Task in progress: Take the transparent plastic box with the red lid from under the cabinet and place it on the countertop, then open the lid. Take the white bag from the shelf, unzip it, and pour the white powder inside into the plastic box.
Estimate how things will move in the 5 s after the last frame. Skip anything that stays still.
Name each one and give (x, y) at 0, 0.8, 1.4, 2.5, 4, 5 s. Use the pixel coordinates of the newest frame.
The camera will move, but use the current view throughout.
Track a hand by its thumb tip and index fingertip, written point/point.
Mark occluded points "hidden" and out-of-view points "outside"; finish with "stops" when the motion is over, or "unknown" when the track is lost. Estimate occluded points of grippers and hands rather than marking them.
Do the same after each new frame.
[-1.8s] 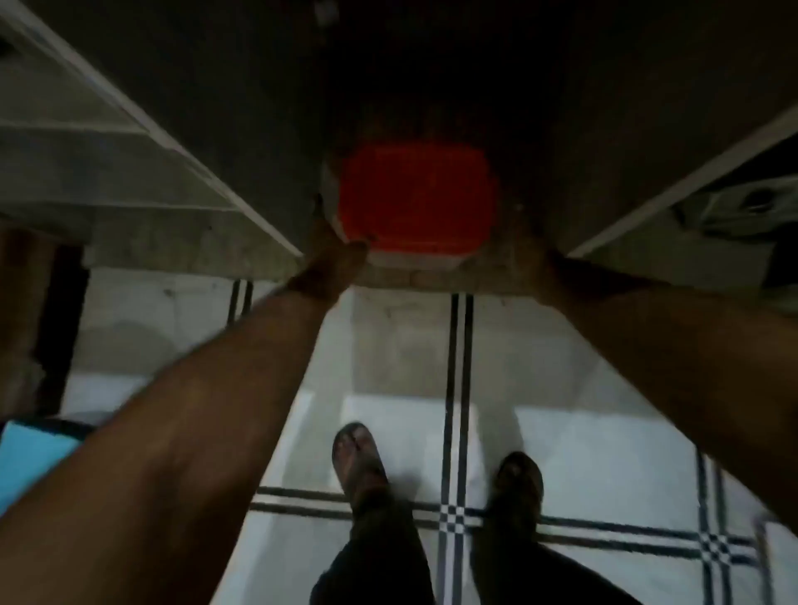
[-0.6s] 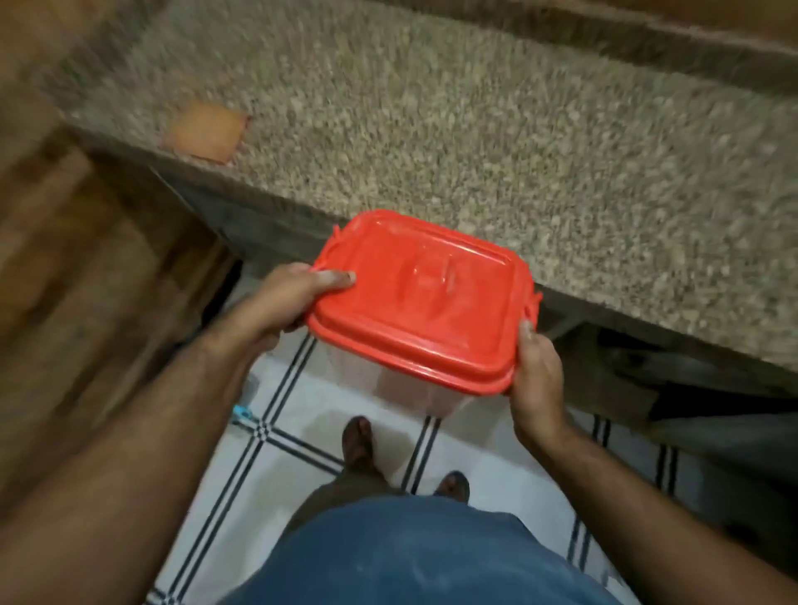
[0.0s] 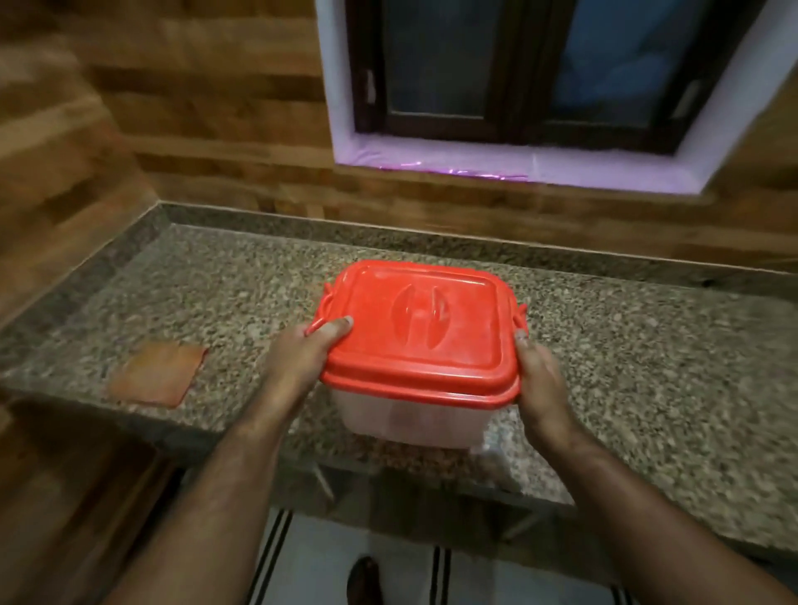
transparent plastic box: (416, 380) (443, 336) (457, 330) stops
red plastic lid: (421, 327) (448, 301) (448, 308) (531, 198) (578, 379) (578, 379)
left hand: (348, 316)/(343, 342) (374, 265)/(376, 301) (368, 315)/(378, 326) (486, 300)/(461, 282) (505, 284)/(469, 311) outside
right hand: (516, 328)/(498, 358) (537, 287)/(532, 323) (529, 337)/(513, 343) (586, 209)/(622, 190) (565, 230)/(555, 240) outside

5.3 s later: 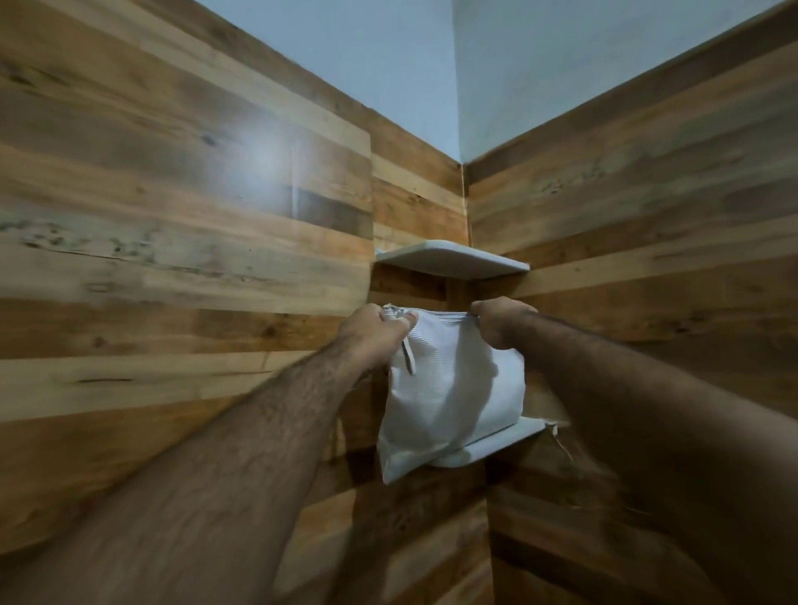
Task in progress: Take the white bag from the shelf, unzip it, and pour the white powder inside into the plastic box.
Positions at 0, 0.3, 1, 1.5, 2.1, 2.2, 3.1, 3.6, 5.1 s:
white zip bag: (450, 387) (457, 381) outside hidden hidden hidden hidden hidden hidden
left hand: (414, 308)/(396, 330) (412, 310)/(409, 324) outside unknown
right hand: (482, 319)/(468, 308) (488, 309)/(474, 311) outside unknown

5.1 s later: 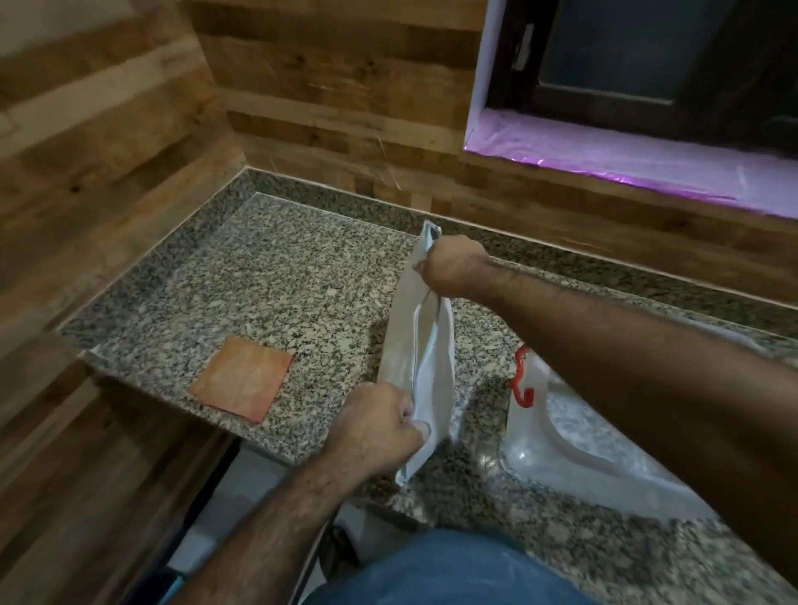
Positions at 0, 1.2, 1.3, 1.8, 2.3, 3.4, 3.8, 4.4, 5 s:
white zip bag: (420, 349) (556, 219) (556, 208) (599, 214) (657, 278) (711, 344) (722, 373) (686, 349) (674, 354)
left hand: (419, 424)/(387, 433) (358, 156)/(390, 136) (373, 123)/(399, 115) outside/(523, 14) (720, 5)/(679, 64) outside outside outside/(760, 267) (526, 266)/(530, 307)
right hand: (414, 260)/(439, 274) outside outside outside/(767, 115) outside outside outside outside outside

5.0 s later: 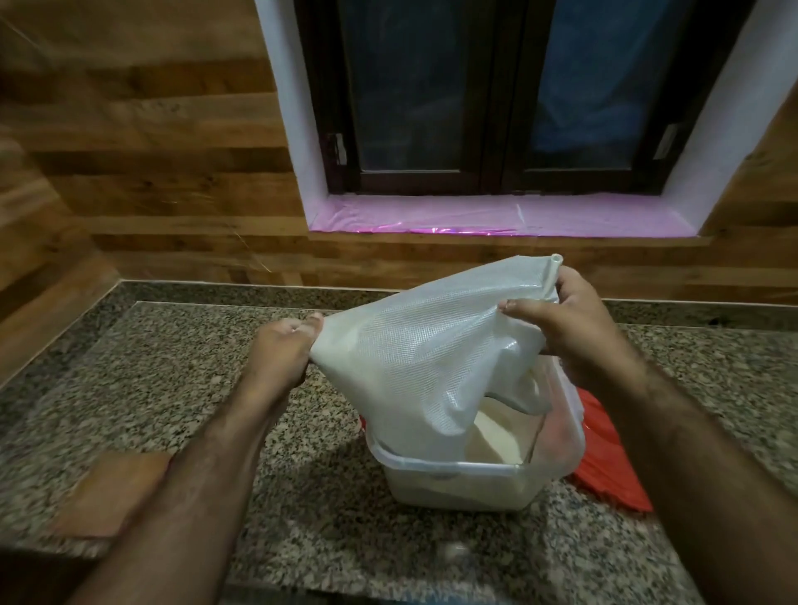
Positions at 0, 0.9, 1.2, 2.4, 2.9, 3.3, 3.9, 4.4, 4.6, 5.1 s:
white zip bag: (436, 355) (464, 354) (455, 354) (450, 364) (458, 352) (453, 355) (458, 355) (456, 349) (459, 345) (452, 339)
left hand: (322, 315)/(326, 346) (371, 259)/(354, 286) (366, 254)/(351, 287) (363, 256)/(362, 276) (373, 252)/(353, 259) (454, 320)/(405, 241) (458, 319)/(404, 252) (461, 325)/(412, 257) (453, 295)/(381, 224) (369, 273)/(377, 273)
right hand: (503, 304)/(507, 276) (551, 287)/(570, 284) (534, 332)/(538, 310) (516, 356)/(499, 324) (545, 302)/(530, 298) (541, 315)/(526, 308) (545, 314)/(530, 305) (554, 311)/(538, 303) (560, 309)/(545, 299) (542, 304)/(549, 279)

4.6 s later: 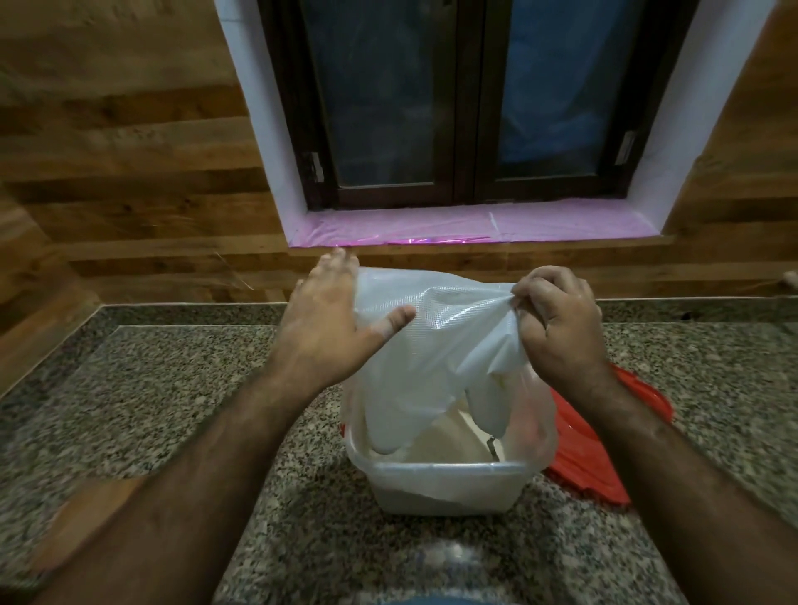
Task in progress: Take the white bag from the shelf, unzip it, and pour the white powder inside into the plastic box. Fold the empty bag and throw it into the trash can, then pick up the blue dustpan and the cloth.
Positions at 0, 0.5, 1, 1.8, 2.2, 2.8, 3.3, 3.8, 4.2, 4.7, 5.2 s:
white zip bag: (430, 349) (423, 343) (410, 345) (422, 347) (426, 347) (418, 294) (337, 272) (214, 362) (206, 447) (249, 459) (242, 455)
left hand: (417, 300)/(348, 236) (340, 284)/(348, 283) (332, 295)/(343, 300) (336, 270)/(352, 269) (315, 250)/(298, 256) (395, 270)/(403, 196) (292, 222)/(295, 203) (158, 327)/(159, 315) (155, 436)/(166, 423) (197, 472)/(188, 455) (221, 494)/(212, 465)
right hand: (523, 309)/(510, 301) (507, 305)/(511, 281) (471, 389)/(487, 337) (509, 285)/(506, 278) (509, 272)/(500, 269) (424, 178)/(417, 189) (368, 171)/(399, 149) (264, 297)/(263, 291) (251, 358)/(254, 362) (294, 392)/(308, 415) (201, 454)/(234, 401)

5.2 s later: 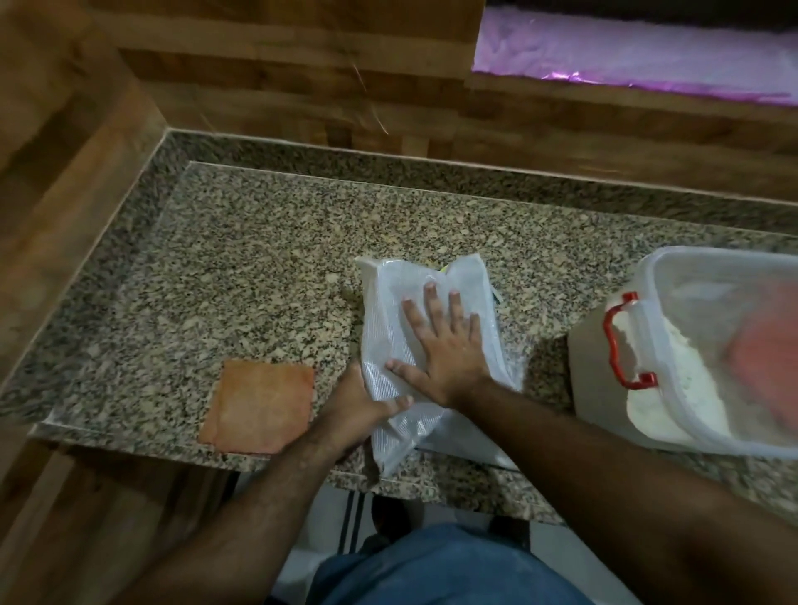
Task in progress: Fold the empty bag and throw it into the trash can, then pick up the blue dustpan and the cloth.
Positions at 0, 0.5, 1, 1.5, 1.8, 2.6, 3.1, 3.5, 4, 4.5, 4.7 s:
red plastic lid: (768, 355) (768, 355) (768, 355) (768, 355) (768, 355) outside outside outside (754, 325) (734, 333) (731, 338)
white zip bag: (433, 364) (436, 374) (440, 381) (438, 383) (452, 389) stops
left hand: (411, 402)/(384, 365) (436, 342)/(429, 282) (433, 361)/(428, 285) (429, 427)/(423, 336) (468, 327)/(469, 313) outside outside/(791, 425) outside outside/(682, 284) (714, 332)/(655, 285) (703, 344)/(642, 300)
right hand: (388, 360)/(410, 297) (392, 398)/(428, 320) (415, 429)/(444, 340) (432, 437)/(459, 341) (530, 393)/(507, 368) outside outside outside outside outside outside

